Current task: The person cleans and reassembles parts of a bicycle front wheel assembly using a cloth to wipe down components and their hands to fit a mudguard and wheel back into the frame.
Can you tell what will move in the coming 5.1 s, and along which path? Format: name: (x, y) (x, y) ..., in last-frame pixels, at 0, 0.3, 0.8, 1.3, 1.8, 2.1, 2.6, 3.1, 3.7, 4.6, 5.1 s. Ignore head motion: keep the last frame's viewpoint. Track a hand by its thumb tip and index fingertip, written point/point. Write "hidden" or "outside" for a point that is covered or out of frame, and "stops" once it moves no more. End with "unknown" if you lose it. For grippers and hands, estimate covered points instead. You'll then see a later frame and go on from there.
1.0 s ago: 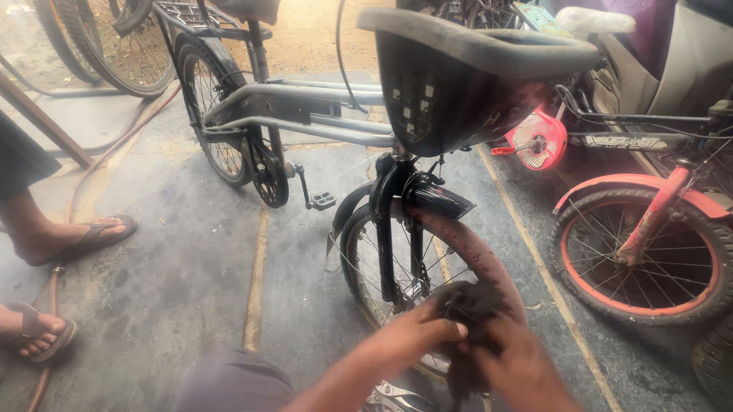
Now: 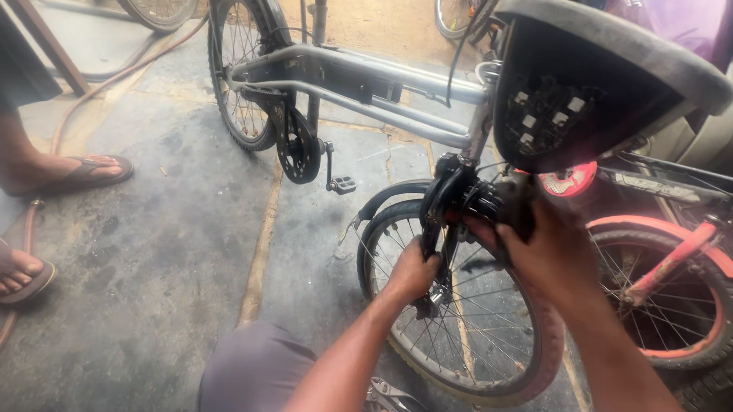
dark cleaning cloth: (515, 209) (496, 207) (529, 219) (571, 244) (517, 232) (552, 230) (495, 211) (486, 202) (491, 200) (484, 198) (484, 196)
right hand: (497, 229)/(525, 209) (484, 216)/(515, 190) (505, 229)/(536, 189) (564, 241)/(580, 229) (533, 236)/(540, 219) (570, 220)/(564, 208) (480, 241)/(512, 216) (483, 215)/(508, 200) (486, 198)/(493, 187) (478, 214)/(498, 194) (483, 207)/(501, 195)

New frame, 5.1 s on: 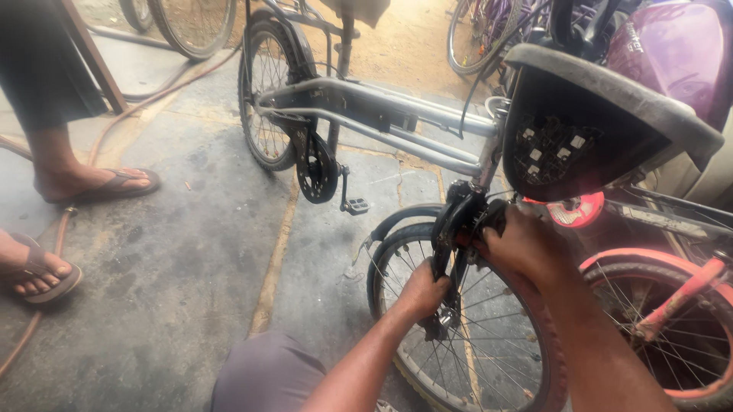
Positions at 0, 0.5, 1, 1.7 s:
dark cleaning cloth: (493, 219) (508, 227) (508, 232) (531, 242)
right hand: (491, 229)/(509, 219) (500, 235)/(503, 223) (495, 249)/(505, 239) (502, 257)/(513, 246)

